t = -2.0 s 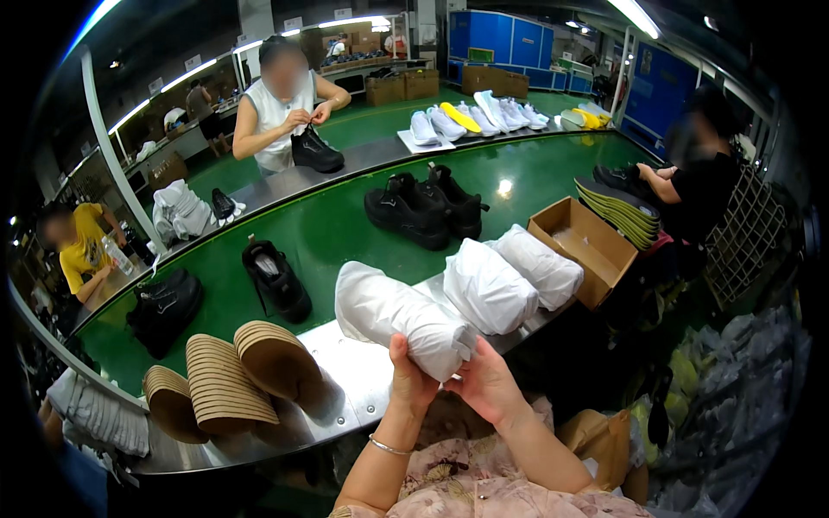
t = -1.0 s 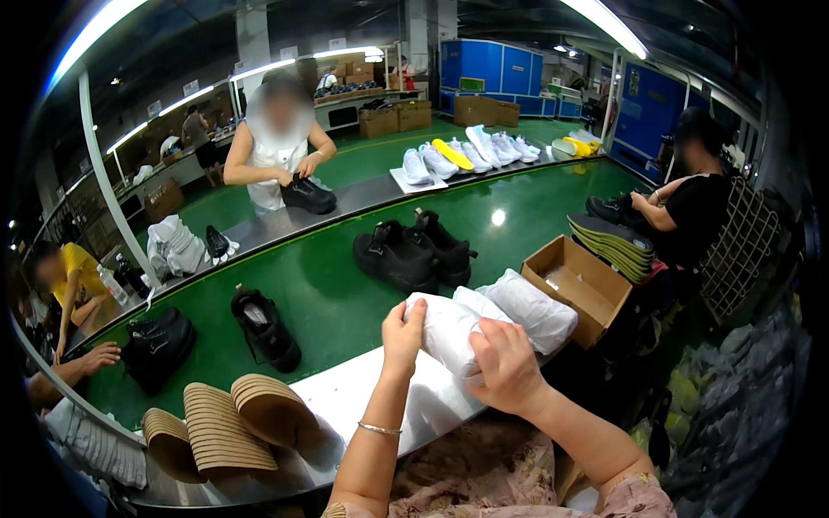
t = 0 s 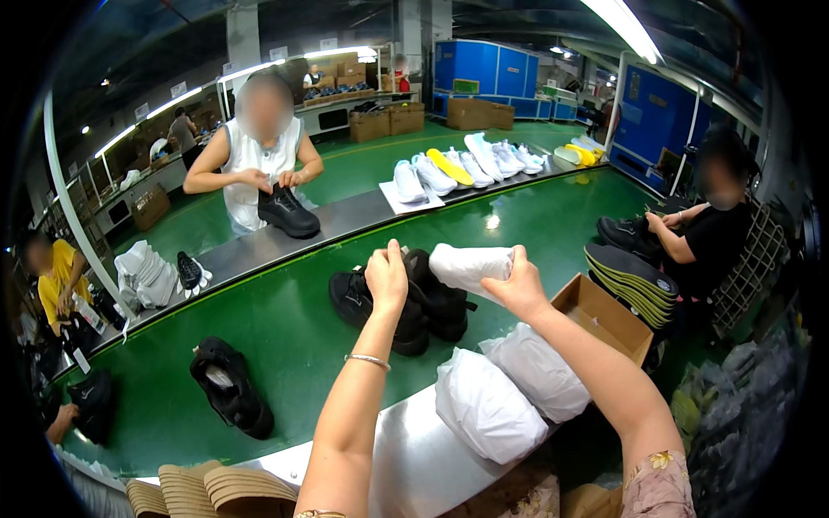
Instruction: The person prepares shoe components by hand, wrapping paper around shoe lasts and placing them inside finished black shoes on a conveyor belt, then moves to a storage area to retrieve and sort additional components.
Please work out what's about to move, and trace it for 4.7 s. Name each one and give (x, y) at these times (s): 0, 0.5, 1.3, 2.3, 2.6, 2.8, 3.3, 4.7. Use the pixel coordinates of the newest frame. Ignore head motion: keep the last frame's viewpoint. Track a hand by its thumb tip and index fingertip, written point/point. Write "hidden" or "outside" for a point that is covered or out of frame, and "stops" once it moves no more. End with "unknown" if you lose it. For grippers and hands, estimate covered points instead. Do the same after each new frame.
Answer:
paper-wrapped shoe insert: (471, 268) (417, 277) hidden hidden hidden hidden hidden hidden
brown cardboard shoe insert: hidden hidden hidden hidden hidden hidden (253, 499) outside
black shoe: (440, 300) (432, 315) (428, 316) (397, 320) stops
left hand: (400, 241)/(393, 256) (407, 263)/(407, 264) (405, 269)/(406, 271) outside outside outside/(176, 503) (234, 480)/(235, 466) (487, 503)/(499, 509)
right hand: (483, 281)/(506, 260) (422, 297)/(433, 277) (415, 297)/(415, 285) (333, 467)/(325, 462) outside outside (258, 484)/(251, 481) (660, 463)/(663, 455)

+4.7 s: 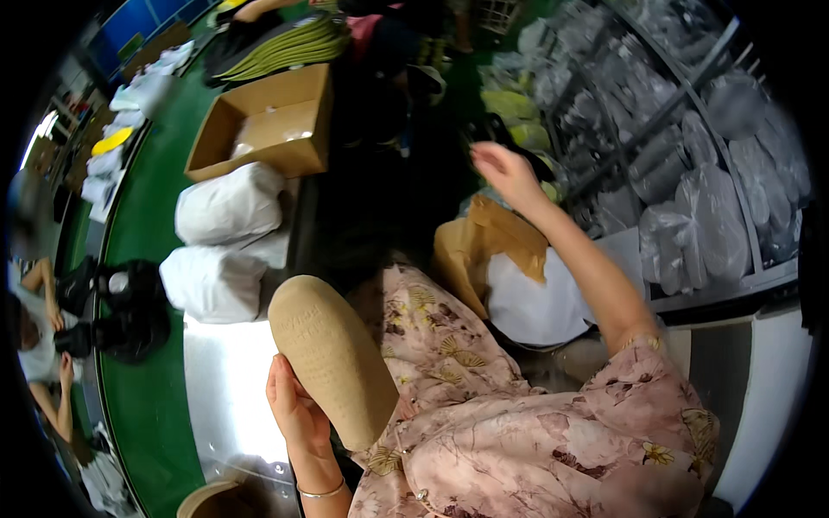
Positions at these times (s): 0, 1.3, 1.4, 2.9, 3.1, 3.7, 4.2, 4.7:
brown cardboard shoe insert: (332, 360) (401, 313) (401, 311) hidden hidden hidden hidden hidden
white wrapping paper sheet: (538, 300) (597, 282) (596, 280) (229, 450) (236, 446) (157, 423) (196, 452) (200, 444)
left hand: (277, 357)/(298, 350) (367, 305)/(374, 309) (365, 305)/(373, 309) (239, 379)/(231, 353) (240, 385)/(236, 358) (228, 448)/(194, 419) (189, 441)/(191, 388) (192, 457)/(188, 385)
right hand: (475, 160)/(472, 149) (633, 266)/(634, 265) (632, 265)/(633, 264) (223, 379)/(189, 324) (223, 403)/(214, 329) (166, 386)/(139, 311) (186, 367)/(185, 367) (190, 356)/(190, 353)

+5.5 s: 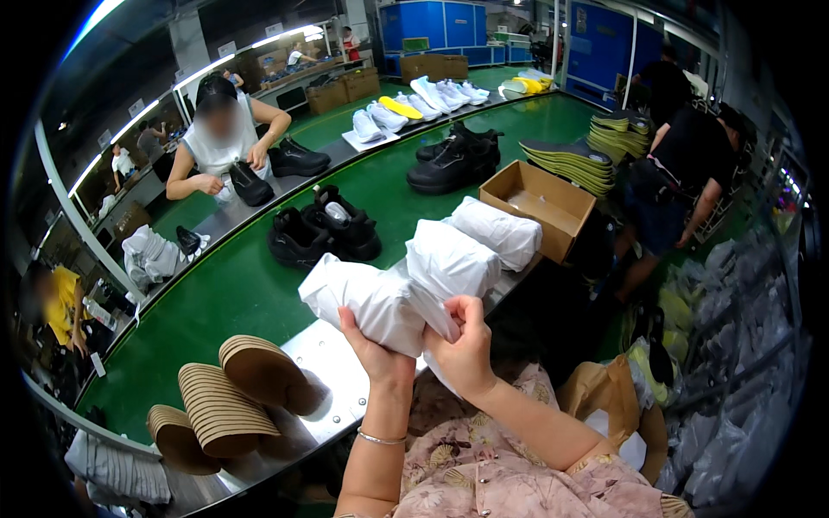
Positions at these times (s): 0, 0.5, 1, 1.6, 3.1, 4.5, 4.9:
white wrapping paper sheet: (369, 304) (368, 302) (377, 306) (359, 304) (321, 212) (275, 252) (272, 253)
black shoe: (301, 240) (301, 240) (301, 240) (301, 240) (301, 240) (285, 262) (286, 267)
left hand: (341, 309)/(378, 282) (338, 312)/(379, 280) (345, 318)/(390, 287) (355, 310)/(376, 286) (279, 183)/(288, 193) (273, 248)/(274, 250) (272, 249)/(271, 252)
right hand: (427, 328)/(446, 301) (424, 320)/(434, 313) (443, 323)/(411, 306) (434, 320)/(447, 287) (329, 223)/(362, 195) (290, 273)/(292, 251) (286, 270)/(287, 259)

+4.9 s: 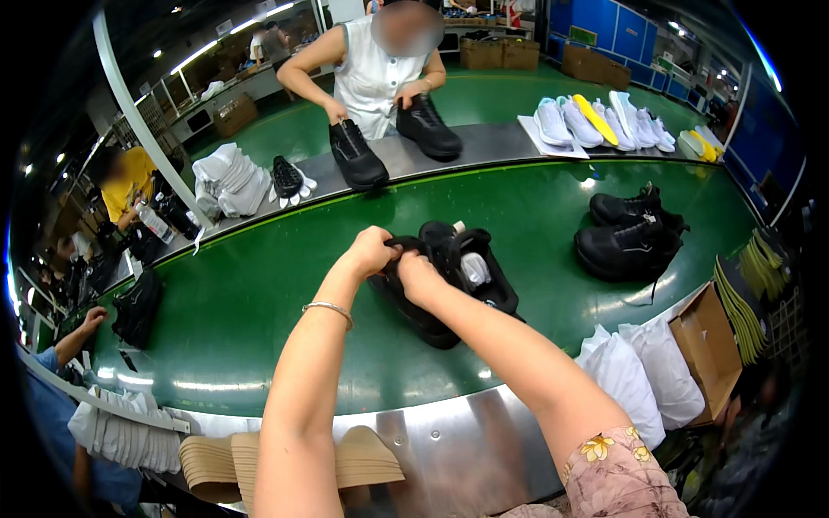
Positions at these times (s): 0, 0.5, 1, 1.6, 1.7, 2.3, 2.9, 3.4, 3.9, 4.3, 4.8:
paper-wrapped shoe insert: (619, 382) (619, 382) (607, 389) (644, 375) (650, 381) (644, 385) (638, 381) (733, 369) (736, 412) (737, 388) (627, 289)
stack of paper-wrapped shoe inserts: hidden hidden (573, 399) (594, 370) (601, 372) (593, 384) (596, 425) (607, 402) stops
black shoe: (417, 300) (398, 289) (234, 306) stops
black shoe: (627, 249) (627, 249) (627, 249) (627, 249) (627, 249) (627, 249) (627, 249) (622, 248) (589, 246) (562, 275) (558, 287)
left hand: (400, 251)/(396, 251) (405, 219)/(397, 206) (592, 345)/(568, 330) (623, 353)/(631, 350) (630, 354)/(640, 347) (661, 362)/(661, 345) (656, 366)/(653, 360) (636, 259)/(617, 226) (599, 227)/(589, 197) (556, 239)/(562, 204) (580, 234)/(567, 217)
right hand: (407, 280)/(413, 264) (632, 265)/(622, 245) (613, 433)/(652, 402) (639, 439)/(680, 421) (643, 441)/(686, 422) (645, 456)/(668, 429) (653, 441)/(671, 410) (737, 415)/(755, 404) (728, 452)/(747, 442) (733, 436)/(754, 420) (666, 310)/(681, 284)

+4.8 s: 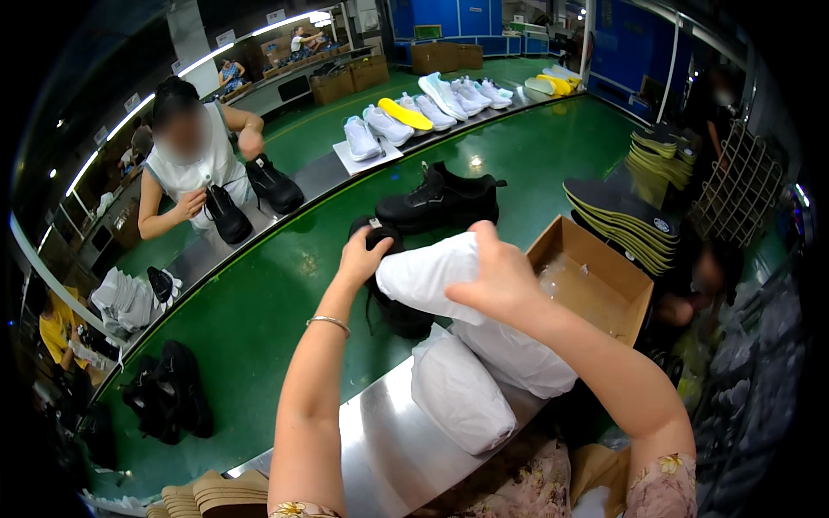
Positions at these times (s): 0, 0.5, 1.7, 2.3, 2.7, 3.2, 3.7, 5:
paper-wrapped shoe insert: (434, 275) (375, 258) (366, 266) (361, 270) (358, 273) (353, 284) stops
paper-wrapped shoe insert: (521, 356) (521, 356) (521, 356) (521, 356) (521, 356) (521, 356) (515, 343) (528, 302)
black shoe: (394, 295) (396, 291) (387, 296) (382, 296) (372, 297) (378, 294) (341, 299) (341, 299)
left hand: (384, 239)/(371, 229) (379, 240)/(373, 241) (369, 233)/(373, 240) (367, 237)/(367, 246) (364, 239)/(363, 242) (359, 278)/(354, 245) (331, 255)/(309, 231) (507, 242)/(512, 253)
right hand: (464, 283)/(479, 245) (386, 277)/(393, 244) (372, 296)/(383, 261) (369, 282)/(372, 259) (376, 266)/(378, 245) (604, 367)/(610, 348) (543, 381)/(575, 347) (538, 338)/(563, 313)

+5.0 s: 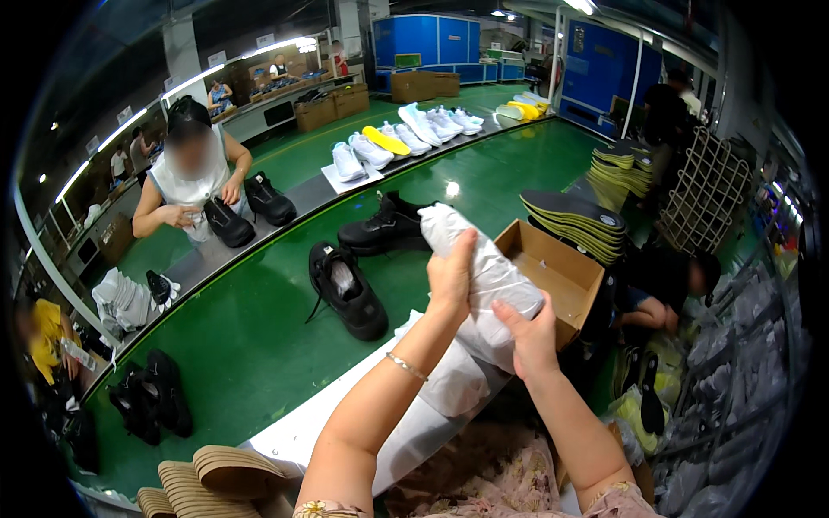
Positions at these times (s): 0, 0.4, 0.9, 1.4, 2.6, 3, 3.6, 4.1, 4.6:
paper-wrapped shoe insert: (486, 272) (544, 234) (446, 219) (391, 227) (378, 228) (376, 239) stops
black shoe: (386, 228) (386, 227) (391, 251) (391, 257) (387, 258) (383, 254) (372, 258) stops
left hand: (468, 230)/(474, 243) (431, 223)/(422, 203) (385, 245)/(385, 245) (373, 223)/(368, 226) (368, 218)/(362, 226) (375, 225)/(337, 224) (407, 362)/(388, 360) (434, 434)/(405, 421) outside
right hand: (498, 304)/(519, 288) (570, 279)/(591, 261) (476, 240)/(494, 219) (399, 236)/(407, 215) (385, 242)/(389, 226) (572, 276)/(565, 264) (520, 394)/(524, 365) (537, 359)/(540, 337) (459, 439)/(456, 434)

